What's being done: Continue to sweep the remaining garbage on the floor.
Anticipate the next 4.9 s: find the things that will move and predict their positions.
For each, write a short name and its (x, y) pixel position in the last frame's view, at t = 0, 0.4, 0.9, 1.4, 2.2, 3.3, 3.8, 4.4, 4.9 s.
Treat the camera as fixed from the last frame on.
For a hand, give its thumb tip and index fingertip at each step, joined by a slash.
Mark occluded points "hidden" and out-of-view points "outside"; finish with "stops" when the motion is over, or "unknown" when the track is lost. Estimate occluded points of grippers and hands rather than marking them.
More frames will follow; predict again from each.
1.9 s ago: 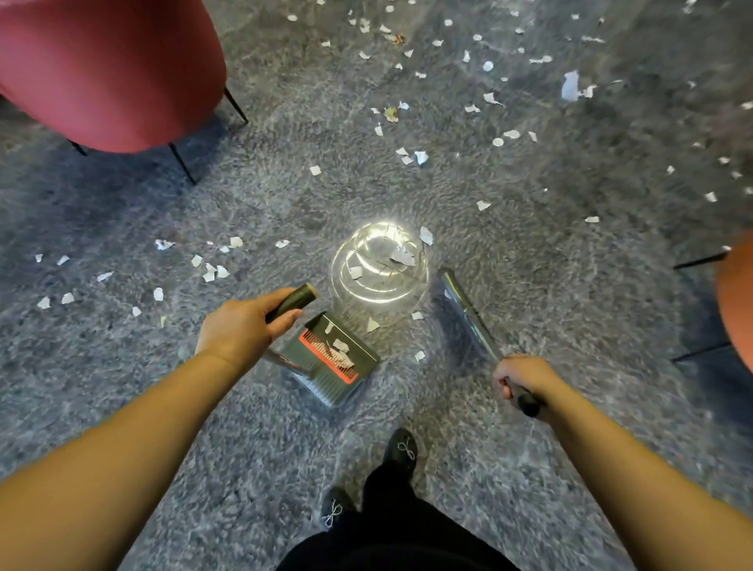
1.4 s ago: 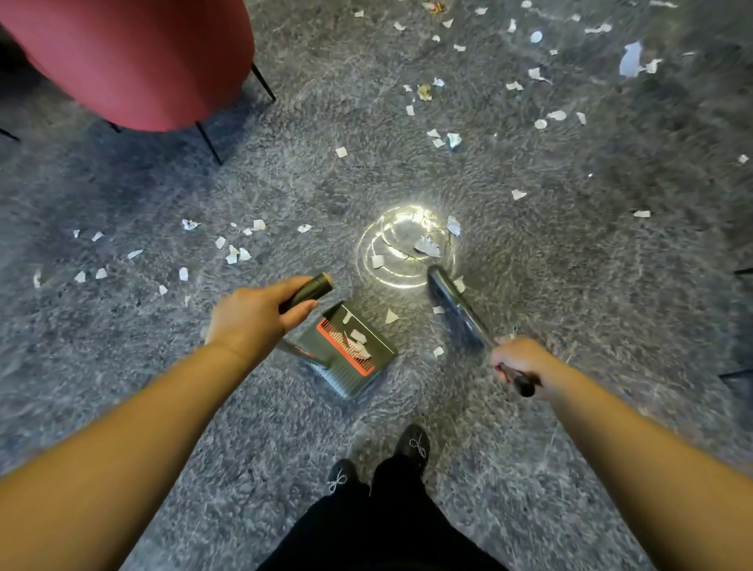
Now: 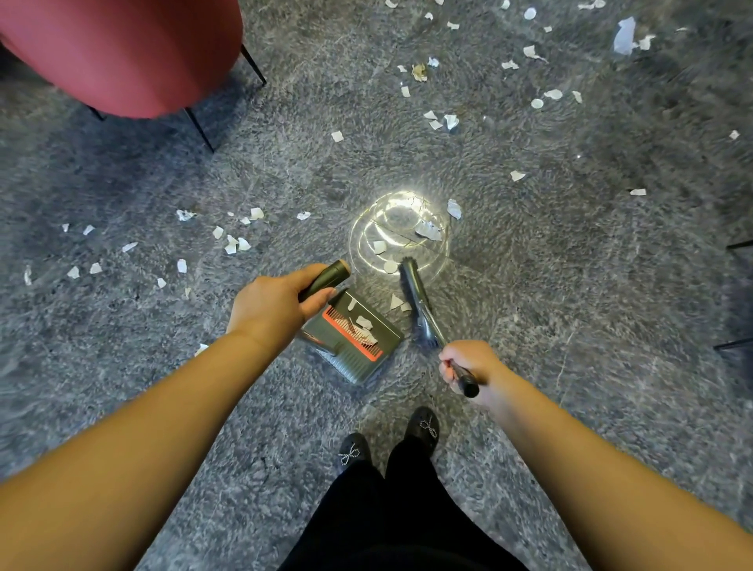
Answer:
long-handled broom: (428, 319) (435, 290) (399, 278) (419, 326) (443, 330) (374, 366) (416, 345) (375, 366) (426, 236)
long-handled dustpan with orange comb: (355, 338) (347, 331) (342, 328) (341, 340) (321, 353) (312, 352) (302, 359) (289, 360) (333, 246)
left hand: (330, 287)/(330, 267) (328, 286)/(327, 263) (322, 282)/(323, 260) (320, 289)/(323, 264) (287, 314)/(287, 289) (294, 298)/(293, 276) (268, 298)/(268, 274) (241, 291)/(236, 268) (281, 192)/(273, 178)
right hand: (446, 363)/(447, 360) (453, 329)/(450, 325) (427, 311)/(422, 300) (464, 379)/(457, 348) (459, 393)/(463, 374) (406, 406)/(409, 392) (441, 385)/(442, 370) (410, 408)/(413, 388) (454, 266)/(458, 258)

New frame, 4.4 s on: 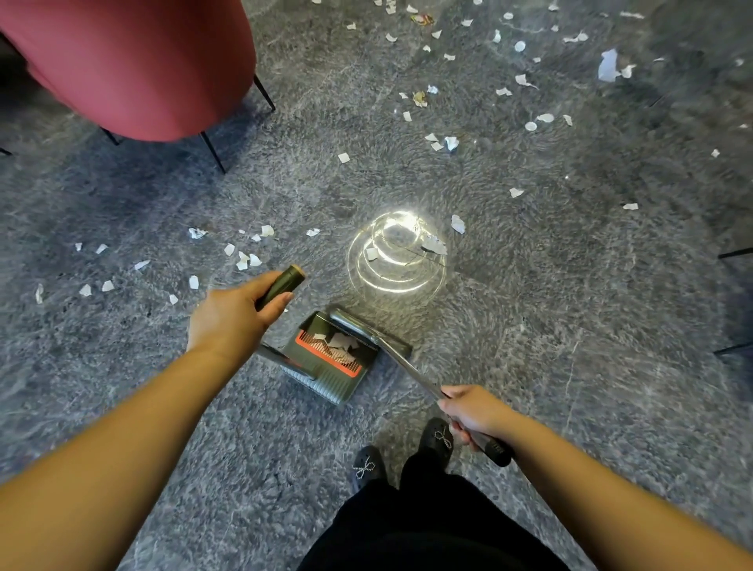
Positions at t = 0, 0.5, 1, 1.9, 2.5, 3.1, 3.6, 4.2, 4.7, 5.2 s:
long-handled broom: (405, 365) (447, 243) (436, 218) (432, 227) (518, 183) (526, 171) (484, 196) (481, 196) (542, 157) (613, 116)
long-handled dustpan with orange comb: (331, 357) (367, 251) (372, 207) (366, 204) (442, 168) (461, 140) (449, 144) (435, 147) (492, 93) (567, 51)
left hand: (288, 291)/(280, 271) (321, 201)/(311, 189) (335, 146)/(324, 143) (338, 155)/(331, 146) (421, 114)/(418, 105) (460, 82)/(456, 77) (452, 95)/(448, 89) (436, 96)/(434, 89) (475, 47)/(474, 36) (563, 12)/(562, 6)
right hand: (442, 403)/(441, 387) (476, 270)/(477, 264) (469, 229)/(468, 237) (471, 250)/(467, 247) (541, 208)/(542, 210) (546, 186)/(540, 194) (513, 217)/(504, 225) (514, 221)/(504, 222) (563, 179)/(559, 185) (633, 131)/(629, 140)

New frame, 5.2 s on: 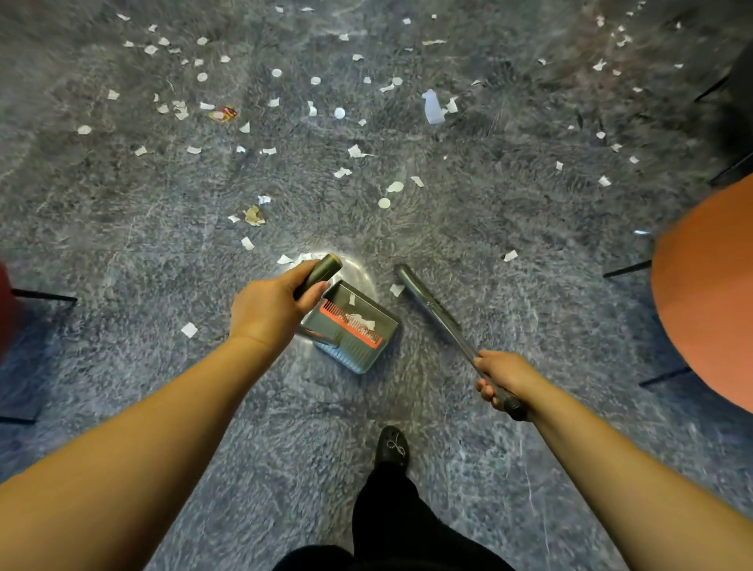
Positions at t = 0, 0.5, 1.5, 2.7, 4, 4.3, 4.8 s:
long-handled broom: (449, 328) (446, 297) (392, 266) (304, 209) (261, 147) (241, 135) (212, 121)
long-handled dustpan with orange comb: (352, 327) (375, 275) (304, 259) (241, 193) (160, 171) (135, 159) (126, 135)
crumpled brown wrapper: (253, 215) (253, 215) (253, 215) (253, 215) (190, 139) (177, 136) (176, 133)
left hand: (323, 282)/(321, 260) (367, 211)/(364, 197) (253, 194)/(250, 180) (197, 137)/(191, 131) (94, 122)/(91, 123) (74, 105)/(72, 109) (85, 107)/(82, 105)
right hand: (480, 361)/(480, 351) (472, 324)/(464, 323) (422, 294)/(426, 287) (337, 216)/(334, 220) (291, 155)/(295, 160) (266, 143)/(276, 148) (238, 129)/(238, 136)

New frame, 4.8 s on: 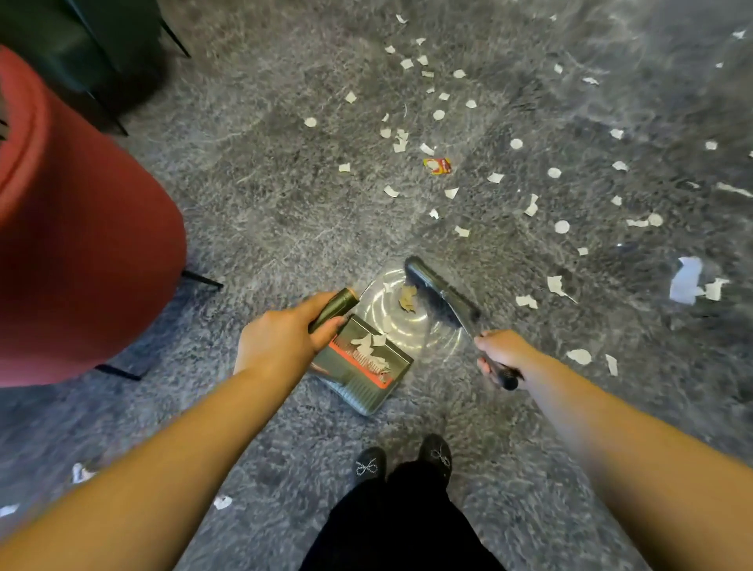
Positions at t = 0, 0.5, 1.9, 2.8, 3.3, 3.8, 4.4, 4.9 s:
long-handled broom: (454, 308) (433, 352) (613, 448) outside outside (729, 422) (675, 433) outside
long-handled dustpan with orange comb: (364, 366) (371, 373) (547, 406) (708, 388) (725, 367) (696, 347) (685, 338) (705, 339)
oval white paper scrap: (579, 356) (579, 356) (579, 356) (579, 356) (727, 362) hidden hidden hidden
left hand: (340, 315)/(338, 290) (349, 317)/(343, 290) (521, 333)/(528, 303) (744, 319)/(739, 293) (748, 308)/(743, 285) outside/(751, 268) (752, 291)/(751, 273) outside
right hand: (480, 341)/(475, 347) (478, 381)/(474, 382) (656, 540)/(631, 513) outside outside outside/(742, 488) (704, 505)/(680, 496) outside/(748, 515)

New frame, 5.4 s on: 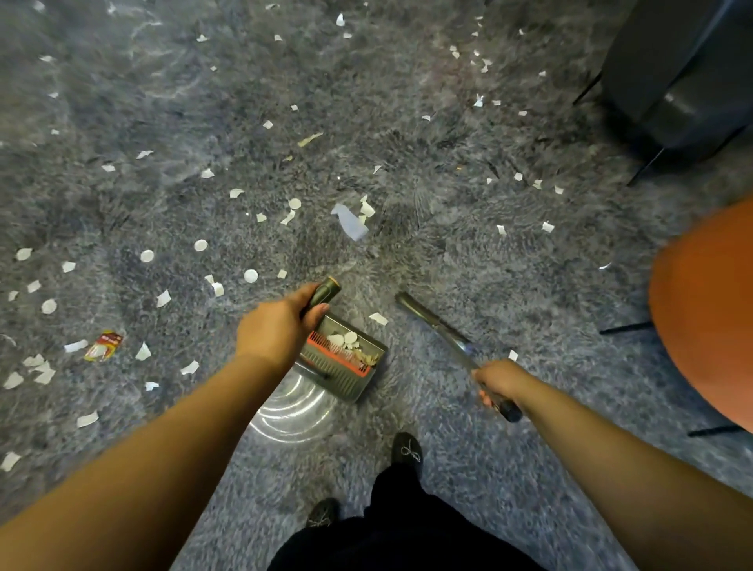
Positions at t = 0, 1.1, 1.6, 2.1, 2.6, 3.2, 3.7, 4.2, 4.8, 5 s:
long-handled broom: (452, 344) (446, 340) (429, 367) (558, 371) (660, 409) (610, 384) (635, 380) (653, 373) (640, 382) (661, 376)
long-handled dustpan with orange comb: (340, 358) (361, 337) (354, 347) (479, 347) (575, 352) (591, 345) (594, 343) (602, 339) (609, 341) (614, 334)
left hand: (325, 302)/(318, 279) (341, 282)/(330, 260) (339, 282)/(332, 263) (466, 288)/(465, 263) (596, 302)/(588, 277) (610, 294)/(602, 269) (608, 283)/(595, 258) (612, 281)/(602, 259) (618, 271)/(602, 246) (607, 261)/(589, 240)
right hand: (477, 378)/(479, 382) (477, 378)/(473, 378) (475, 414)/(472, 407) (587, 427)/(577, 422) (698, 461)/(683, 468) (661, 444)/(648, 454) (705, 436)/(686, 431) (684, 420)/(673, 422) (705, 432)/(684, 418) (722, 431)/(700, 425)

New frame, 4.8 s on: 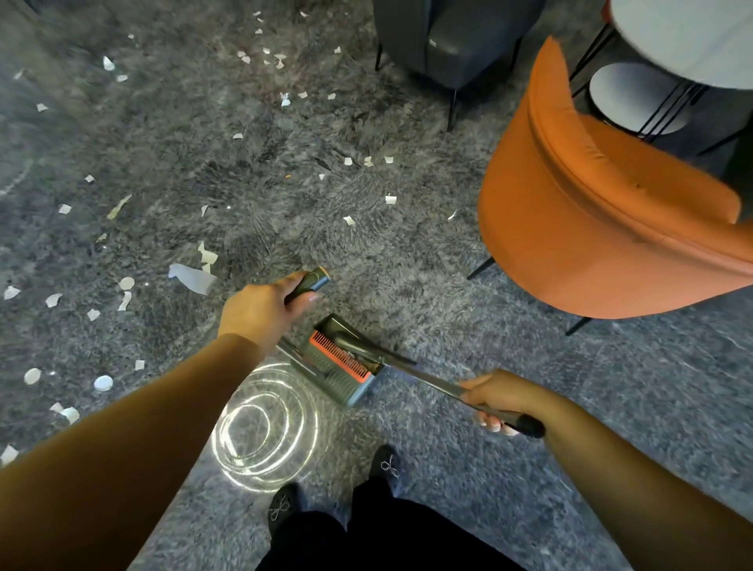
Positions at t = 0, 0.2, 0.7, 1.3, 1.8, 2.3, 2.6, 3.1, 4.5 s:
long-handled broom: (409, 370) (422, 357) (429, 248) (445, 147) (463, 117) (424, 107) (384, 104) (386, 76) (348, 97)
long-handled dustpan with orange comb: (339, 360) (345, 350) (341, 246) (331, 139) (357, 102) (358, 88) (332, 81) (294, 76) (286, 76)
left hand: (313, 291)/(303, 266) (299, 286)/(288, 265) (287, 199)/(273, 179) (286, 105)/(275, 91) (302, 75)/(287, 66) (290, 66)/(276, 54) (265, 60)/(250, 50) (242, 60)/(226, 50) (250, 64)/(236, 53)
right hand: (463, 399)/(459, 384) (473, 393)/(468, 387) (455, 291)/(450, 291) (455, 171)/(451, 178) (469, 140)/(468, 136) (433, 125)/(428, 127) (400, 119)/(394, 121) (407, 90)/(402, 88) (378, 105)/(373, 111)

